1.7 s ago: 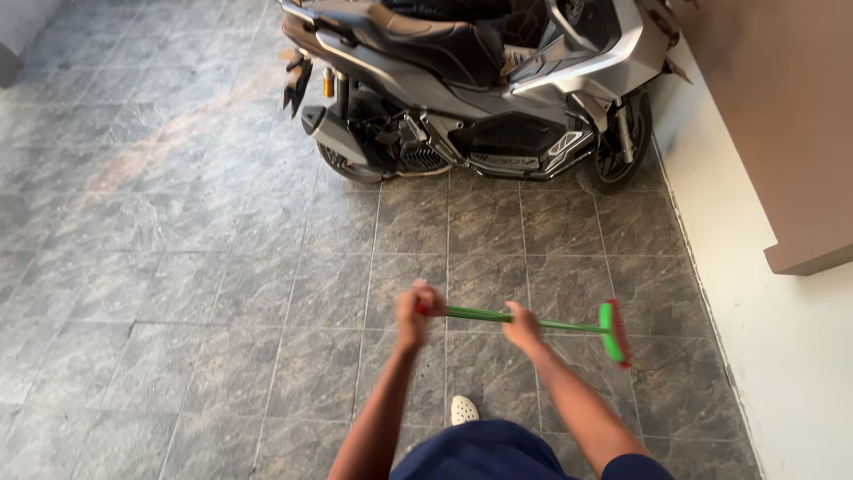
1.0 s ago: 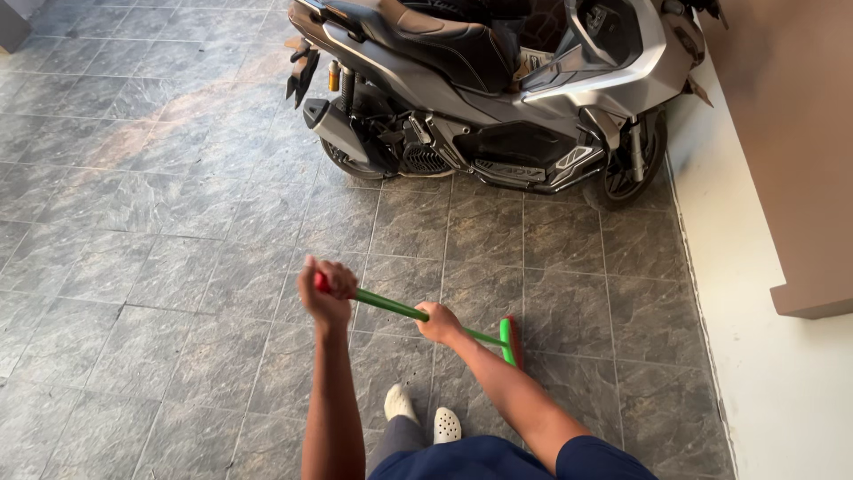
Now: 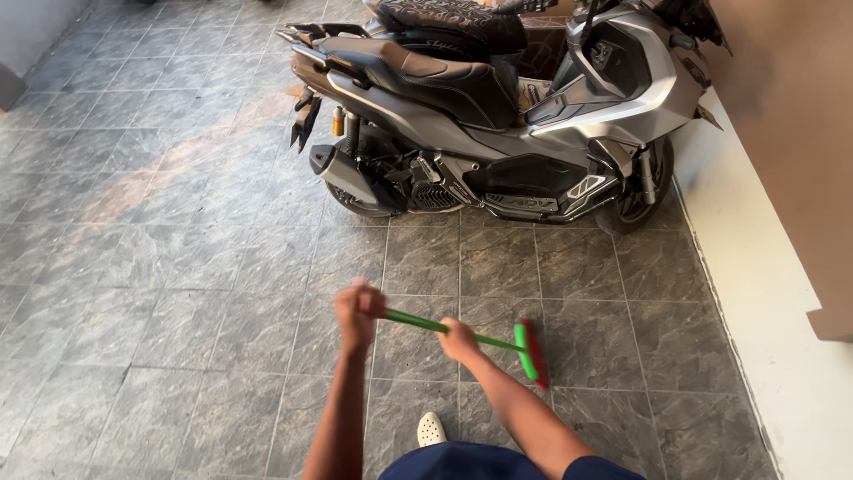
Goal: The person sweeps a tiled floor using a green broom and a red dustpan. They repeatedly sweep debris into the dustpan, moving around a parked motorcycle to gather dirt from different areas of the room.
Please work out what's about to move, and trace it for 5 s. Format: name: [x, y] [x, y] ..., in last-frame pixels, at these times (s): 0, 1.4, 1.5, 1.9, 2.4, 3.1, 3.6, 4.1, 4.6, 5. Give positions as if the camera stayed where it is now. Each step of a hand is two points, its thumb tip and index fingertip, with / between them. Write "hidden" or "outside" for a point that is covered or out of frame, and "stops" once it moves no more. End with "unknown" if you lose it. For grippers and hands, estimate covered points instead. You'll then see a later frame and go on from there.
green broom with red bristles: [480, 339] [570, 265] [601, 271] [659, 291] [594, 226] [665, 263] [621, 226] [674, 278] [580, 219] [665, 292]
left hand: [354, 287]/[364, 312] [460, 188]/[460, 212] [495, 203]/[496, 224] [577, 239]/[578, 263] [488, 152]/[492, 178] [585, 208]/[579, 231] [518, 148]/[522, 176] [591, 219]/[583, 242] [461, 145]/[471, 172] [582, 215]/[577, 240]
right hand: [438, 329]/[440, 331] [519, 263]/[522, 252] [551, 269]/[556, 254] [608, 297]/[612, 293] [538, 232]/[536, 226] [609, 267]/[610, 261] [563, 234]/[561, 223] [622, 281]/[628, 279] [526, 226]/[524, 226] [614, 287]/[623, 282]

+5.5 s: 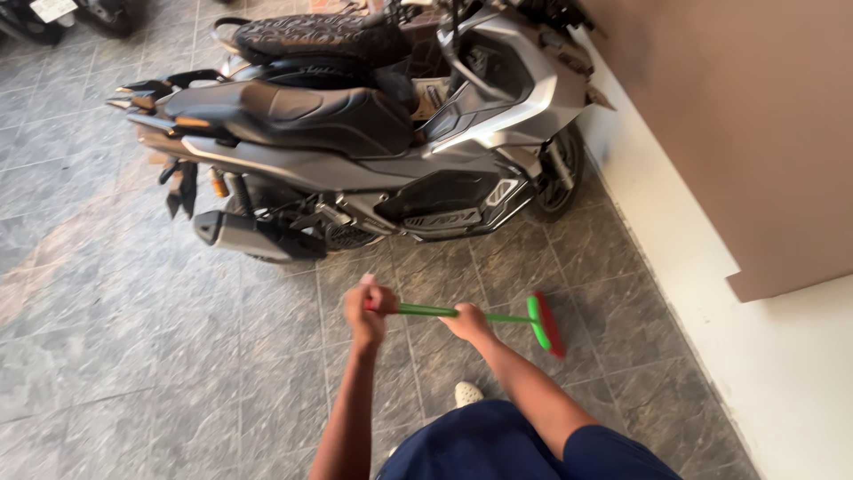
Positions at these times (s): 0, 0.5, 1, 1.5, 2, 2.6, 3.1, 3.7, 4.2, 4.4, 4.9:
green broom with red bristles: [489, 316] [420, 318] [447, 294] [399, 285] [483, 310] [359, 370] [529, 444] [380, 394] [512, 347] [535, 321] [456, 288]
left hand: [364, 283]/[373, 311] [326, 406]/[338, 425] [377, 355]/[396, 370] [262, 340]/[288, 351] [366, 321]/[382, 341] [139, 389]/[170, 401] [400, 380]/[410, 407] [206, 331]/[237, 322] [404, 320]/[421, 319] [448, 305]/[460, 307] [349, 231]/[354, 248]
right hand: [443, 316]/[454, 319] [403, 340]/[406, 333] [423, 312]/[430, 309] [372, 315]/[376, 310] [453, 323]/[456, 316] [326, 370]/[322, 358] [485, 412]/[499, 401] [355, 367]/[356, 365] [478, 336]/[477, 321] [501, 319]/[504, 311] [413, 283]/[412, 270]

